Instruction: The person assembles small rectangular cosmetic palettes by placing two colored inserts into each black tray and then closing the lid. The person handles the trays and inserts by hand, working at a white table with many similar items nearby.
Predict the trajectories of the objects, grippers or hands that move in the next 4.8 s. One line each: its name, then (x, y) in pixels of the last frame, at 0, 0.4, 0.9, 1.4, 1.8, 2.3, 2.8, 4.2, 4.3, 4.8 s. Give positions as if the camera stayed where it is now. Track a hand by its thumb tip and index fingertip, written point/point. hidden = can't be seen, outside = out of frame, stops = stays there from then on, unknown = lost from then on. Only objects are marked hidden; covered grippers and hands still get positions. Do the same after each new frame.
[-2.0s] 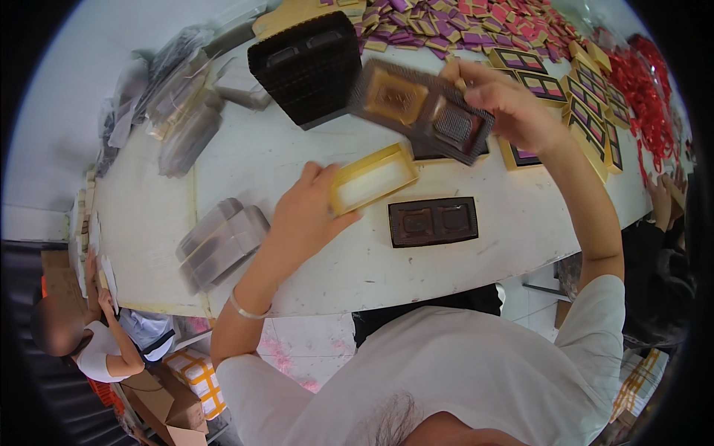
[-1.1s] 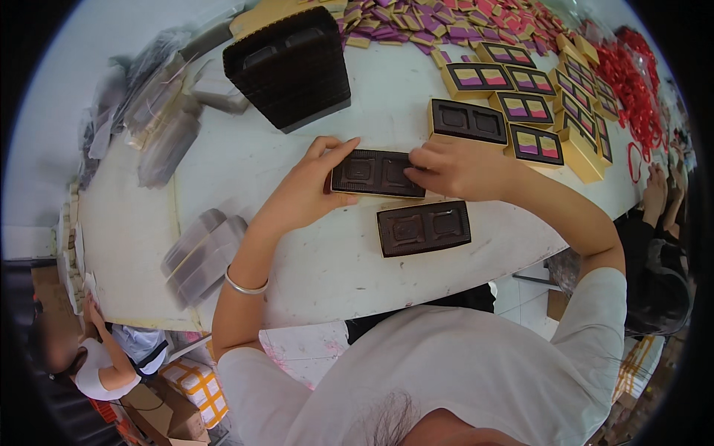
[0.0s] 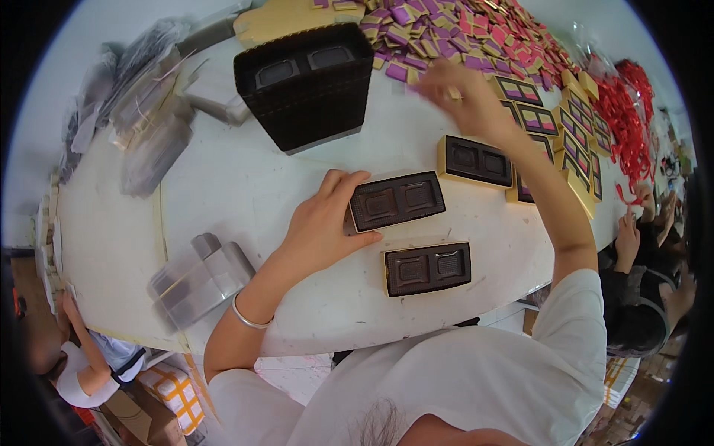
gold box base: (396, 203) (391, 205) (402, 200) (413, 206) stops
dark plastic tray: (396, 201) (391, 202) (402, 199) (411, 209) stops
purple and gold insert: (430, 91) (381, 206) (382, 203) (390, 212) stops
purple and gold insert: hidden hidden (401, 72) (402, 69) (395, 236) (465, 160) stops
purple and gold insert: hidden (425, 91) (425, 91) (425, 91) (425, 91) (425, 91) (425, 91) (413, 272) (412, 273) (421, 270)
left hand: (374, 238)/(365, 178) (380, 238)/(371, 181) (383, 240)/(369, 179) (372, 205)/(357, 151) (389, 224)/(400, 199) (447, 180)/(452, 128) (447, 181)/(437, 121) (393, 298)/(389, 252) (390, 298)/(387, 256) (393, 320)/(378, 265)
right hand: (426, 96)/(414, 86) (392, 206)/(385, 198) (404, 82)/(406, 65) (413, 69)/(415, 80) (424, 253)/(413, 228) (470, 168)/(469, 163) (447, 114)/(449, 113) (481, 148)/(477, 141) (513, 78)/(516, 65) (510, 112)/(503, 93)

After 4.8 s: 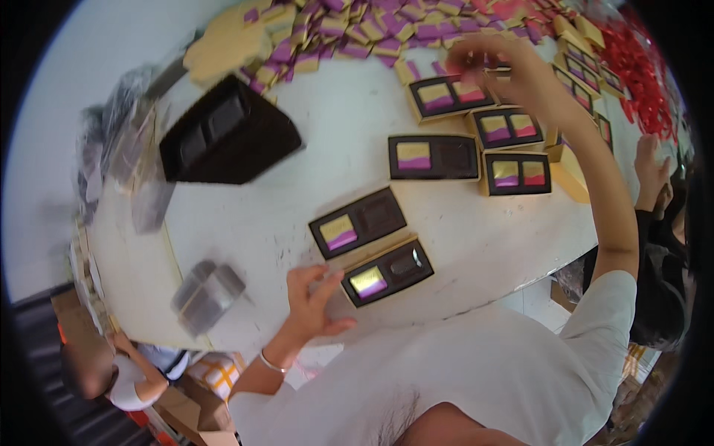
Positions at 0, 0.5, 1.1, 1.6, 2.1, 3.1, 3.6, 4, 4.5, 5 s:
pink and gold insert: (469, 76) (369, 212) (385, 220) stops
pink and gold insert: hidden hidden (483, 8) (482, 10) (395, 194) (398, 263) (408, 272) (411, 264) stops
left hand: (361, 320)/(340, 272) (355, 250)/(341, 198) (365, 253)/(382, 221) (369, 250)/(381, 212) (399, 213)/(405, 160) (388, 292)/(396, 240) (392, 288)/(391, 256) (389, 311)/(401, 277) (388, 296)/(401, 268) (400, 247)/(395, 175)
right hand: (466, 84)/(453, 63) (384, 219)/(384, 215) (483, 8)/(491, 5) (509, 12)/(487, 15) (412, 220)/(398, 168) (401, 267)/(400, 256) (416, 277)/(414, 259) (433, 250)/(432, 239) (491, 11)/(503, 4) (500, 144)/(499, 141)

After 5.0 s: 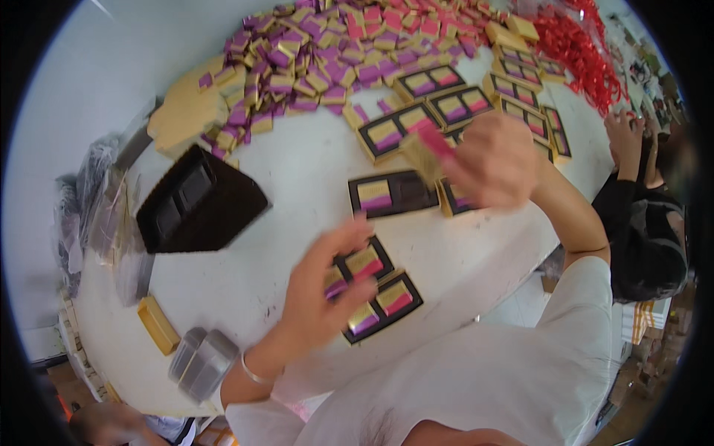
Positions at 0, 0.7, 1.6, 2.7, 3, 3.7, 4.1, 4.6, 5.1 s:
gold box base: (353, 272) (353, 272) (344, 281) (421, 199) (439, 177) stops
dark plastic tray: (353, 271) (353, 271) (345, 281) (422, 198) (441, 176) stops
gold box with dark tray: (379, 308) (379, 308) (371, 319) (451, 232) (470, 208) stops
gold box with dark tray: (393, 194) (398, 191) (375, 226) (420, 154) (431, 135) stops
filled gold box: (460, 198) hidden (482, 221) (549, 195) (549, 177) hidden hidden (553, 187) (553, 187)
purple and gold insert: (374, 195) (380, 193) (357, 224) hidden hidden hidden hidden (419, 138) (419, 138)
purple and gold insert: (361, 320) (361, 320) (358, 331) (445, 238) (463, 215) stops
pink and gold insert: (364, 263) (364, 263) (359, 282) (441, 191) (459, 168) stops
pink and gold insert: (394, 298) (394, 298) (382, 309) (467, 223) (488, 199) stops
pink and gold insert: (427, 152) (424, 187) (394, 227) hidden hidden hidden hidden (447, 128) (447, 128)
gold box base: (158, 326) (158, 326) (158, 326) (158, 326) (158, 326) (335, 294) (332, 295) (348, 295) (343, 298)
dark plastic tray: hidden hidden hidden hidden hidden (184, 184) (283, 221) (343, 300) (342, 298)
left hand: (378, 285)/(360, 220) (391, 245)/(381, 189) (379, 325)/(365, 256) (501, 233)/(492, 189) (162, 283)/(133, 274) (338, 315)/(321, 275) (326, 329)/(293, 281) (329, 323)/(317, 279) (320, 322)/(318, 273)
right hand: (451, 169)/(449, 166) (445, 199)/(437, 189) (392, 293)/(392, 232) (541, 198)/(548, 188) (546, 171)/(548, 157) (226, 172)/(219, 163) (318, 201)/(309, 189) (386, 310)/(361, 279) (392, 301)/(373, 293)

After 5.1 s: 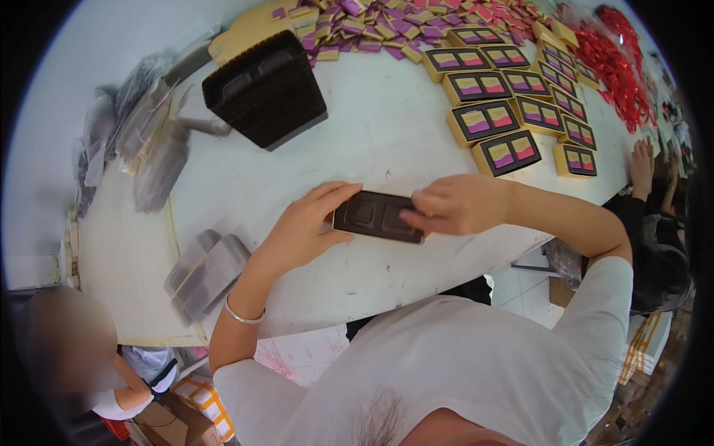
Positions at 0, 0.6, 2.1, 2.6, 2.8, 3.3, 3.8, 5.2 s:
gold box base: (379, 219) (378, 215) (408, 161) (426, 172) (423, 177) (423, 172) (425, 175) (527, 191)
dark plastic tray: (379, 216) (378, 212) (408, 157) (427, 169) (423, 174) (424, 170) (425, 173) (530, 190)
purple and gold insert: hidden hidden (395, 177) (406, 184) (405, 190) (406, 182) (408, 175) (519, 187)
pink and gold insert: hidden hidden hidden hidden (483, 18) (478, 57) (443, 171) (540, 195)
gold box base: hidden hidden (171, 248) (171, 248) (171, 248) (171, 248) (171, 248) (163, 228)
left hand: (349, 241)/(359, 187) (351, 241)/(359, 187) (401, 199)/(385, 152) (405, 211)/(396, 158) (403, 216)/(394, 162) (404, 211)/(395, 157) (404, 205)/(402, 153) (178, 237)/(155, 217)
right hand: (428, 229)/(412, 212) (410, 240)/(416, 225) (404, 189)/(406, 182) (483, 18)/(487, 10) (475, 20)/(480, 11) (488, 45)/(465, 31) (442, 166)/(444, 160) (536, 215)/(545, 192)

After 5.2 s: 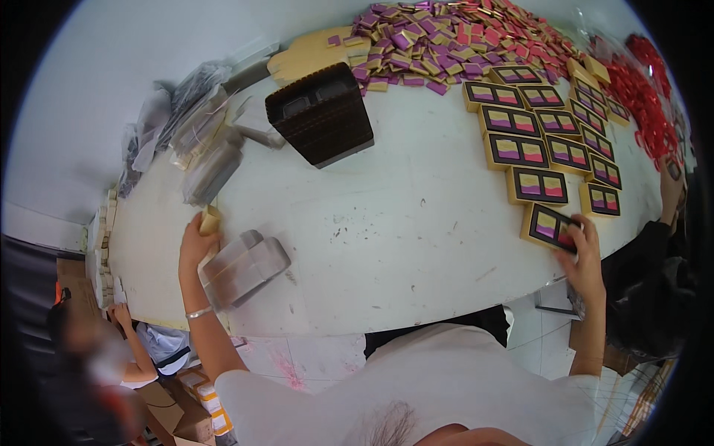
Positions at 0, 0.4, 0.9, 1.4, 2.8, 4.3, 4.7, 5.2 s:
gold box base: (552, 229) (541, 210) stops
dark plastic tray: (554, 227) (544, 207) stops
pink and gold insert: (567, 234) hidden hidden hidden (558, 200) stops
gold box base: (209, 221) (405, 228) (416, 226) (426, 229) (424, 238) (417, 221) (415, 220) (402, 233)
dark plastic tray: hidden hidden (308, 74) (458, 221) (425, 237) (418, 220) (416, 219) (402, 232)
purple and gold insert: hidden hidden hidden hidden hidden (405, 251) (403, 229) (395, 230)
left hand: (220, 232)/(201, 209) (416, 258)/(403, 198) (395, 260)/(394, 210) (400, 254)/(397, 195) (398, 264)/(406, 213) (407, 248)/(398, 202) (407, 246)/(398, 201) (402, 251)/(390, 213)
right hand: (560, 253)/(570, 230) (504, 170)/(501, 131) (354, 84)/(356, 72) (469, 192)/(468, 192) (448, 254)/(457, 226) (414, 252)/(408, 226) (409, 239)/(406, 228) (402, 237)/(409, 233)

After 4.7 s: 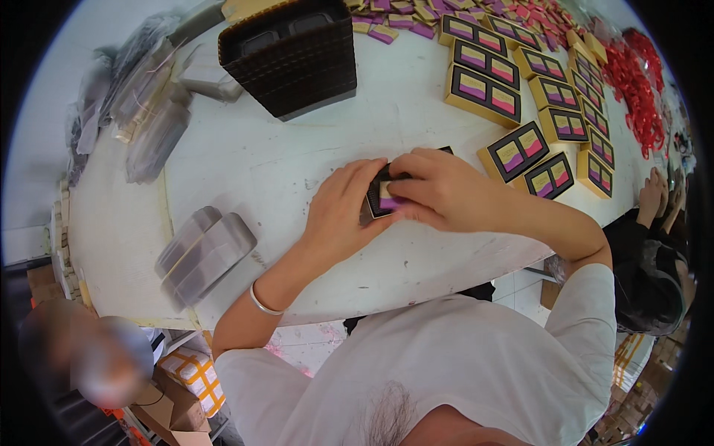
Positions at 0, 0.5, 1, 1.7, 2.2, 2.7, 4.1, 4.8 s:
gold box base: (406, 184) (388, 199) (407, 192) (391, 193) (402, 195) (421, 181) (423, 180) (503, 157)
dark plastic tray: (406, 182) (388, 197) (408, 191) (392, 192) (402, 194) (421, 180) (423, 177) (506, 154)
purple and gold insert: (392, 195) (381, 196) (387, 197) (369, 197) (381, 199) (399, 184) (408, 177) (495, 146)
pink and gold insert: hidden hidden hidden hidden outside (499, 118) (442, 173) hidden
gold box base: hidden hidden hidden hidden hidden hidden (133, 257) (119, 226)
left hand: (395, 214)/(385, 162) (387, 218)/(375, 175) (387, 224)/(376, 193) (373, 227)/(362, 196) (380, 223)/(373, 193) (400, 215)/(381, 165) (406, 210)/(403, 157) (132, 239)/(115, 233)
right hand: (400, 207)/(396, 195) (389, 203)/(397, 199) (498, 1)/(505, 1) outside outside (529, 74)/(467, 94) (444, 175)/(448, 166) (507, 184)/(520, 160)

